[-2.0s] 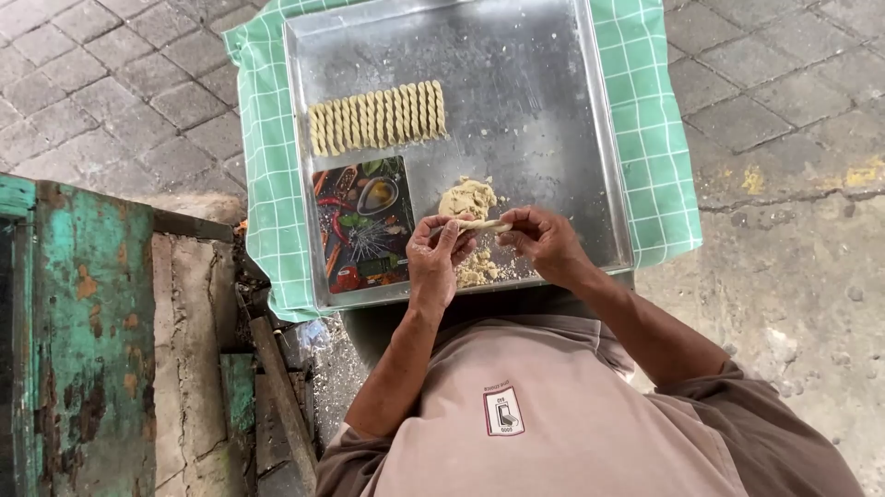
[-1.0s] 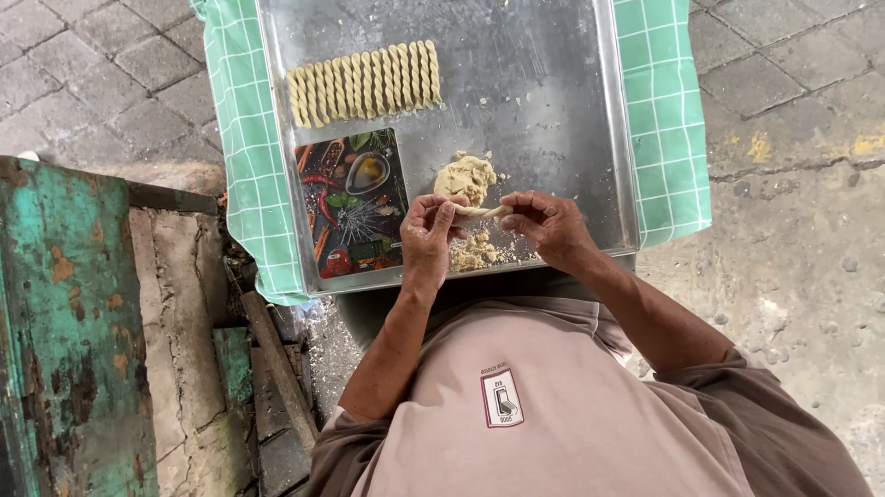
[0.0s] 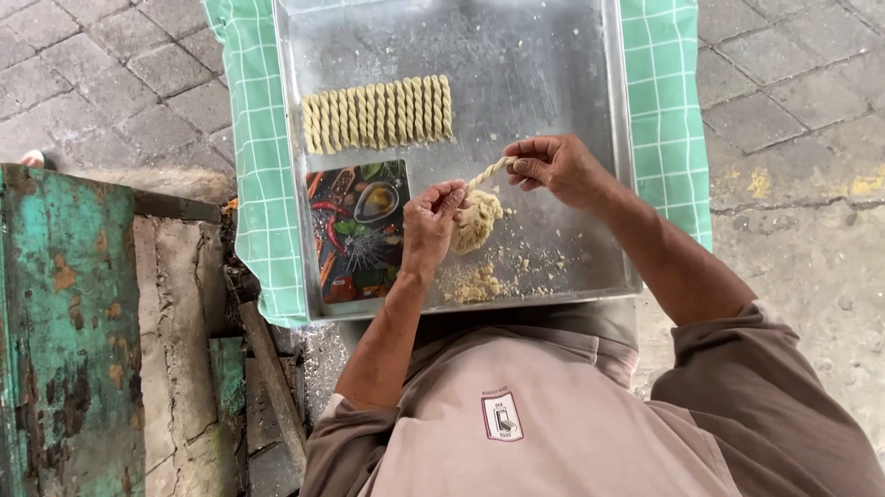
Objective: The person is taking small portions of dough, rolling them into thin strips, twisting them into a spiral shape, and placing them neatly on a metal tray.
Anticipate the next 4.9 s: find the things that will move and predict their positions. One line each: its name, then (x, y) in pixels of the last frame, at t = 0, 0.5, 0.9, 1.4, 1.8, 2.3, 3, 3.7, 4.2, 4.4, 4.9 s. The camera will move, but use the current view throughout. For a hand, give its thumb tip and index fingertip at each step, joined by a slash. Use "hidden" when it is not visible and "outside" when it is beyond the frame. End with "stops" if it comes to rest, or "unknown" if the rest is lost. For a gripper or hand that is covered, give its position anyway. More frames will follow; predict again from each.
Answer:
twisted dough strip: (487, 173) (478, 104) (461, 97) (454, 99) stops
left hand: (461, 190)/(463, 186) (470, 141)/(466, 133) (457, 137)/(460, 129) (450, 144)/(455, 129) (451, 148)/(454, 131) (455, 149)/(453, 132) (445, 154)/(455, 151) (452, 174)/(444, 162) (437, 190)/(429, 174) (438, 194)/(431, 178) (450, 221)/(446, 204)
right hand: (514, 163)/(507, 155) (490, 78)/(488, 88) (461, 68)/(464, 79) (451, 66)/(452, 76) (450, 72)/(451, 41) (450, 70)/(452, 41) (460, 50)/(461, 34) (461, 156)/(456, 140) (469, 156)/(471, 154) (468, 149)/(460, 135) (480, 168)/(478, 167)

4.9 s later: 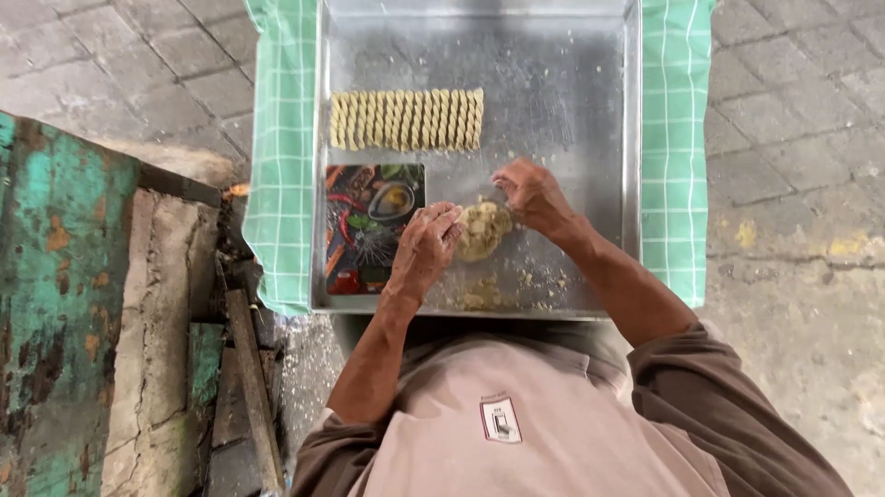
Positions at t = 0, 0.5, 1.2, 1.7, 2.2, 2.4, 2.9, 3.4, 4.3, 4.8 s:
small dough piece: hidden hidden hidden (516, 244) (505, 253) (504, 241) (518, 244) (516, 239) (533, 238) (523, 235)
left hand: (464, 229)/(461, 213) (476, 242)/(475, 228) (478, 251)/(482, 237) (515, 264)/(518, 240) (517, 261)/(517, 240) (505, 243)/(504, 234) (508, 249)/(509, 240) (507, 246)/(507, 243) (520, 244)/(516, 234) (510, 248)/(505, 235)
right hand: (495, 183)/(493, 182) (491, 234)/(491, 222) (504, 221)/(496, 209) (523, 244)/(508, 233) (519, 248)/(525, 237) (513, 234)/(513, 230) (515, 247)/(518, 239) (510, 254)/(515, 228) (510, 251)/(516, 233) (514, 245)/(517, 234)

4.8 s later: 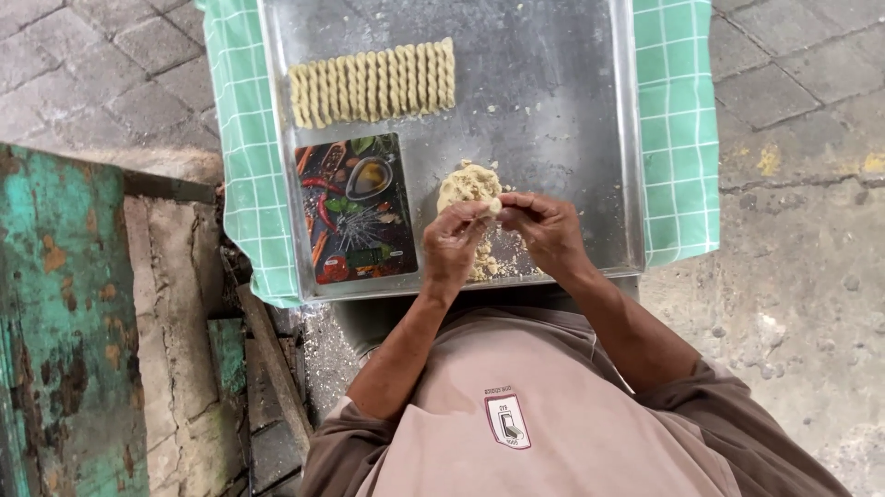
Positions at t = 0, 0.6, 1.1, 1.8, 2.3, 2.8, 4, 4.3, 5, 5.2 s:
small dough piece: (492, 206) (459, 217) (326, 206) (326, 206) (326, 206) (326, 206) (465, 236) (486, 223) (367, 204) (353, 219)
left hand: (492, 216)/(486, 203) (480, 223)/(480, 214) (327, 199)/(321, 182) (232, 252)/(223, 244) (233, 254)/(229, 245) (230, 255)/(226, 249) (469, 238)/(463, 227) (493, 230)/(488, 224) (358, 207)/(355, 205) (316, 211)/(318, 198)
right hand: (498, 212)/(500, 200) (481, 215)/(486, 209) (515, 187)/(510, 189) (477, 211)/(480, 203) (488, 211)/(485, 210) (498, 205)/(495, 202) (471, 236)/(472, 228) (500, 222)/(495, 218) (499, 215)/(496, 202) (518, 203)/(516, 194)

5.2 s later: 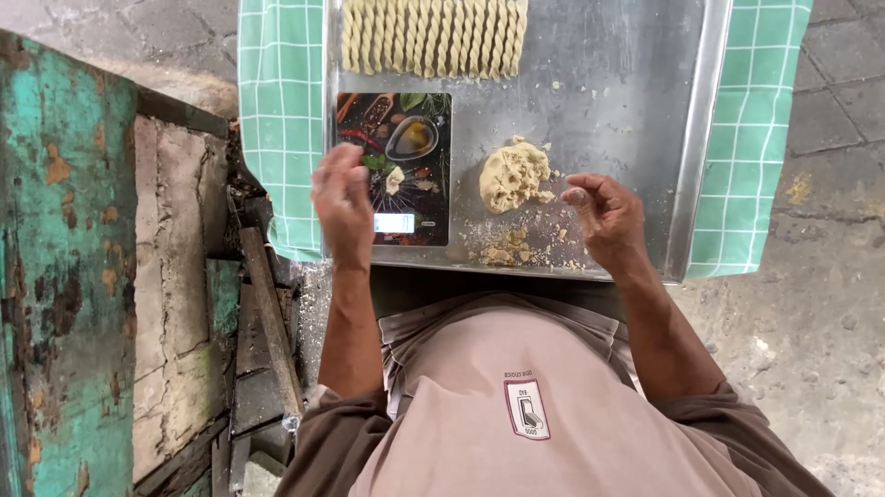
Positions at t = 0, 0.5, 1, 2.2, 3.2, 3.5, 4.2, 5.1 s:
small dough piece: (394, 179) (394, 179) (394, 179) (478, 215) (397, 167) (397, 167) (397, 167) (446, 192)
left hand: (359, 163)/(360, 150) (278, 186)/(256, 174) (298, 180)/(262, 171) (483, 231)/(479, 222) (354, 172)/(343, 138) (302, 197)/(290, 160) (308, 193)/(301, 159) (451, 200)/(441, 190)
right hand: (571, 190)/(570, 180) (570, 187)/(570, 182) (573, 189)/(571, 185) (488, 222)/(486, 211) (559, 191)/(553, 183) (584, 192)/(577, 188) (579, 190)/(573, 186) (519, 210)/(513, 203)

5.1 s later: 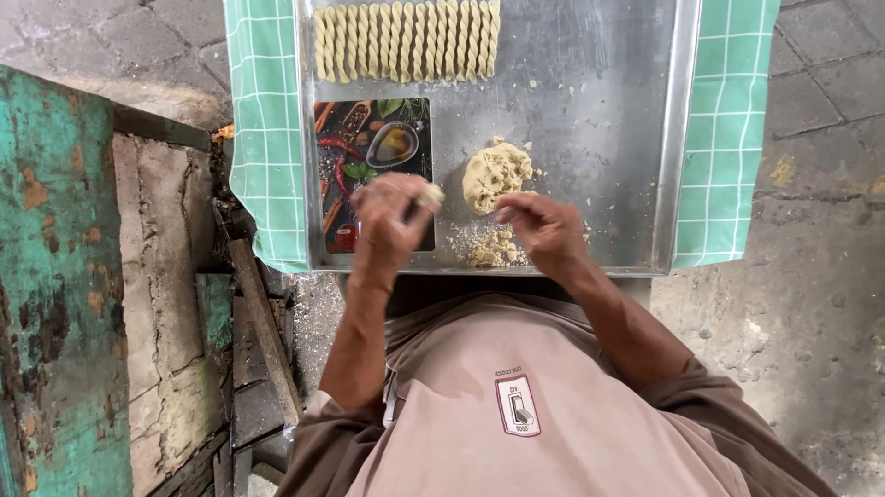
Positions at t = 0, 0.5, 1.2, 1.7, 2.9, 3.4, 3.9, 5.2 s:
small dough piece: (431, 196) (482, 231) (375, 164) (375, 164) (499, 221) (512, 213) (527, 228) (534, 212)
left hand: (437, 203)/(426, 194) (493, 238)/(483, 227) (317, 177)/(302, 154) (331, 180)/(318, 157) (500, 236)/(499, 230) (512, 217)/(503, 204) (519, 214)/(526, 225) (532, 222)/(525, 212)
right hand: (505, 210)/(499, 204) (493, 232)/(493, 229) (581, 188)/(575, 182) (582, 185)/(577, 183) (499, 236)/(501, 218) (512, 231)/(521, 205) (525, 237)/(529, 213) (531, 228)/(530, 204)

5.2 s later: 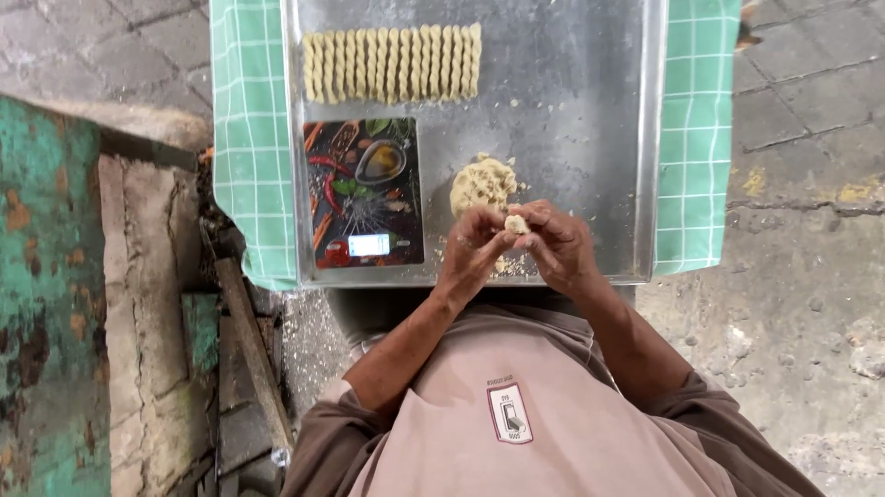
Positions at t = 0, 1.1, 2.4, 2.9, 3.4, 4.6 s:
small dough piece: (516, 224) (512, 242) (525, 216) (515, 216) (523, 231) (528, 226)
left hand: (515, 234)/(508, 224) (512, 232)/(505, 241) (518, 219)/(517, 216) (514, 220)/(515, 206) (525, 222)/(526, 250) (519, 213)/(524, 226)
right hand: (514, 239)/(512, 216) (513, 245)/(505, 227) (527, 221)/(522, 218) (520, 224)/(519, 210) (523, 234)/(528, 217) (519, 235)/(526, 204)

